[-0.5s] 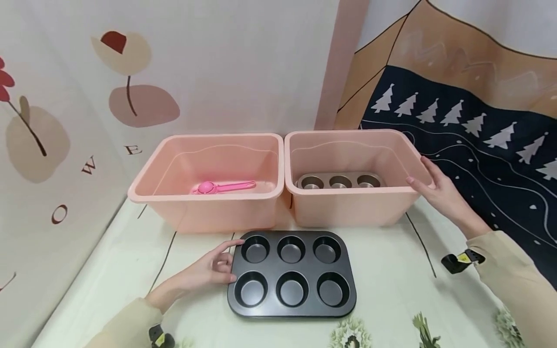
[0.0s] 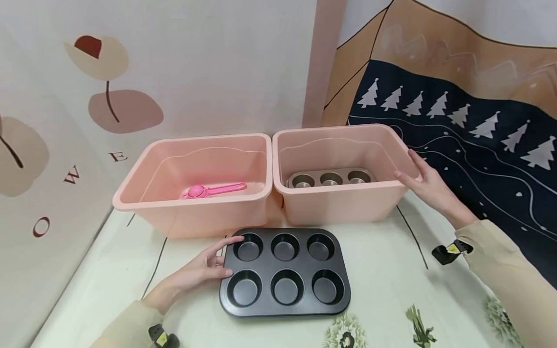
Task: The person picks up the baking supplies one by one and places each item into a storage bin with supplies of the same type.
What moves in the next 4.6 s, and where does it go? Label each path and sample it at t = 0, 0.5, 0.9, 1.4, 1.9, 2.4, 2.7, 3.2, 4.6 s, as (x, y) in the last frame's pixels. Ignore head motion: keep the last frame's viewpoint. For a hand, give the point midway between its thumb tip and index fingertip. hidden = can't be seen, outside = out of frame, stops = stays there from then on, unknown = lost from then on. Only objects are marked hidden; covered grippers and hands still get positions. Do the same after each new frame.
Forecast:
black six-cup muffin pan: (285, 270) (286, 267) (287, 266) (291, 267) (294, 261) (302, 257) (305, 256) (312, 255) (340, 238)
left hand: (229, 256) (230, 253) (231, 252) (233, 251) (232, 248) (238, 245) (240, 244) (244, 241) (260, 209)

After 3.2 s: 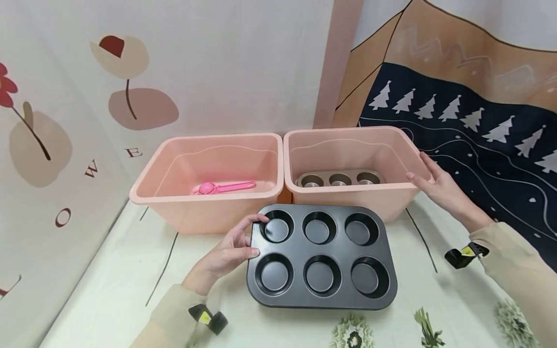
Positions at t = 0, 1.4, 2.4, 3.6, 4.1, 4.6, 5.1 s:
black six-cup muffin pan: (321, 253) (350, 237) (347, 212) (345, 180) (346, 167) (349, 156) (348, 146)
left hand: (255, 238) (273, 206) (271, 181) (273, 159) (276, 146) (279, 133) (282, 122)

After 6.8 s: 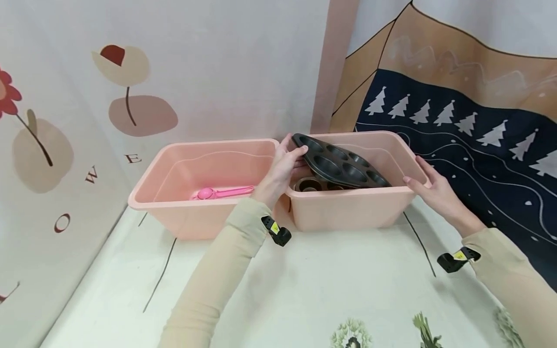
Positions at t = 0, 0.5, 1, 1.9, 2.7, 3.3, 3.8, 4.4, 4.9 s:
black six-cup muffin pan: (341, 163) (343, 165) (342, 167) (339, 170) (345, 171) (345, 173) (338, 185) stops
left hand: (291, 141) (294, 141) (296, 141) (301, 143) (307, 148) (305, 149) (302, 149) (285, 150) (259, 155)

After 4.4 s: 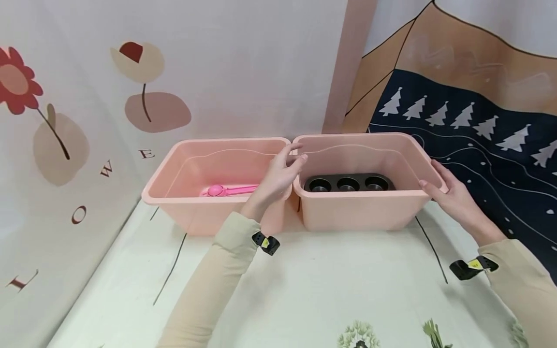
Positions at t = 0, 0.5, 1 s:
left hand: (297, 150) (271, 154) (251, 160)
right hand: (421, 169) (427, 169) (437, 172)

